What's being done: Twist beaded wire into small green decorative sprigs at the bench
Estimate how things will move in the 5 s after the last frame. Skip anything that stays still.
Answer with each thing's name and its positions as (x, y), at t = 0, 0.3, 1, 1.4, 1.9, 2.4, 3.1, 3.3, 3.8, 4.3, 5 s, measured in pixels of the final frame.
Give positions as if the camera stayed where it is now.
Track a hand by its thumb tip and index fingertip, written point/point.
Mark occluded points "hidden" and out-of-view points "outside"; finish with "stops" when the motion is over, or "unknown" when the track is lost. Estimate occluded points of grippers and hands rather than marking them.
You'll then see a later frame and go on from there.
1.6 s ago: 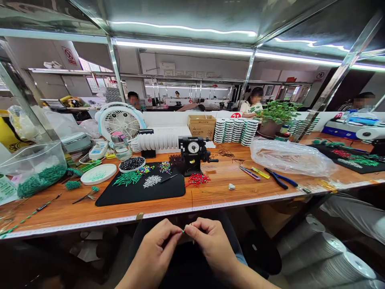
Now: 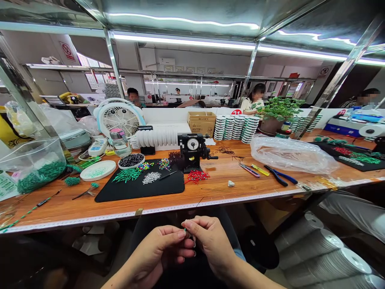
thin wire sprig with green beads: (188, 232) (188, 231) (177, 223) (173, 221) (179, 206) (186, 200) (187, 191) (187, 191) (184, 190) (186, 193) (182, 193)
small red bead: hidden hidden (192, 174) (192, 168) (191, 196) hidden hidden hidden hidden hidden hidden
left hand: (188, 232)/(190, 238) (189, 233)/(190, 240) (179, 226)/(178, 230) (175, 226)/(173, 231) (183, 207)/(183, 210) (185, 202)/(187, 203) (187, 197)/(185, 197) (187, 195)/(185, 199) (184, 193)/(183, 195) (187, 195)/(186, 197) (181, 191)/(183, 197)
right hand: (186, 223)/(184, 236) (185, 225)/(183, 238) (194, 174)/(196, 176) (192, 167)/(192, 171) (194, 196)/(194, 208) (187, 226)/(187, 235) (197, 179)/(198, 191) (194, 179)/(196, 191) (197, 184)/(196, 187) (189, 192)/(184, 199) (189, 195)/(184, 199)

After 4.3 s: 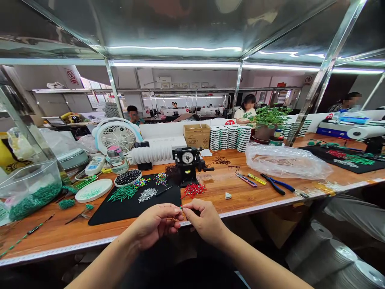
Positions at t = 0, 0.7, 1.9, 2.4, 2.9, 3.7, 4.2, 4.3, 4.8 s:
thin wire sprig with green beads: (181, 210) (177, 210) (174, 205) (178, 195) (170, 202) (168, 204) (173, 199) (176, 198) (167, 204)
left hand: (182, 212)/(181, 214) (176, 209)/(179, 215) (172, 201)/(173, 204) (172, 207)/(180, 206) (171, 201)/(169, 207) (167, 201)/(165, 207) (170, 206)/(178, 206) (172, 206)/(180, 207) (166, 201)/(165, 207)
right hand: (184, 209)/(180, 216) (184, 212)/(180, 216) (176, 212)/(175, 216) (174, 190)/(174, 194) (173, 212)/(169, 215) (165, 213)/(167, 218) (173, 192)/(170, 196) (173, 191)/(171, 196) (168, 212)/(167, 217)

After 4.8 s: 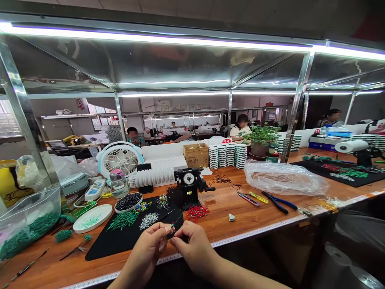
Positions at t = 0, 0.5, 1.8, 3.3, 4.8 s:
thin wire sprig with green beads: (173, 230) (179, 223) (182, 218) (179, 225) (182, 225)
left hand: (171, 226)/(170, 233) (174, 235)/(183, 232) (176, 226)/(184, 229) (180, 224)/(179, 227) (182, 218)/(181, 221)
right hand: (173, 238)/(172, 244) (176, 217)/(174, 221) (177, 215)/(178, 217) (183, 225)/(179, 230) (187, 227)/(184, 233)

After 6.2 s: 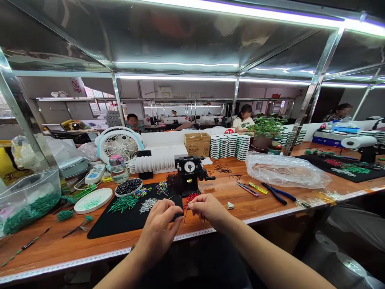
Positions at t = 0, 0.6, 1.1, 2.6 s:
left hand: (180, 216)/(184, 212) (180, 210)/(179, 215) (179, 207)/(180, 210) (186, 209)/(181, 217)
right hand: (189, 207)/(190, 212) (184, 210)/(181, 216) (183, 211)/(183, 218) (185, 215)/(184, 223)

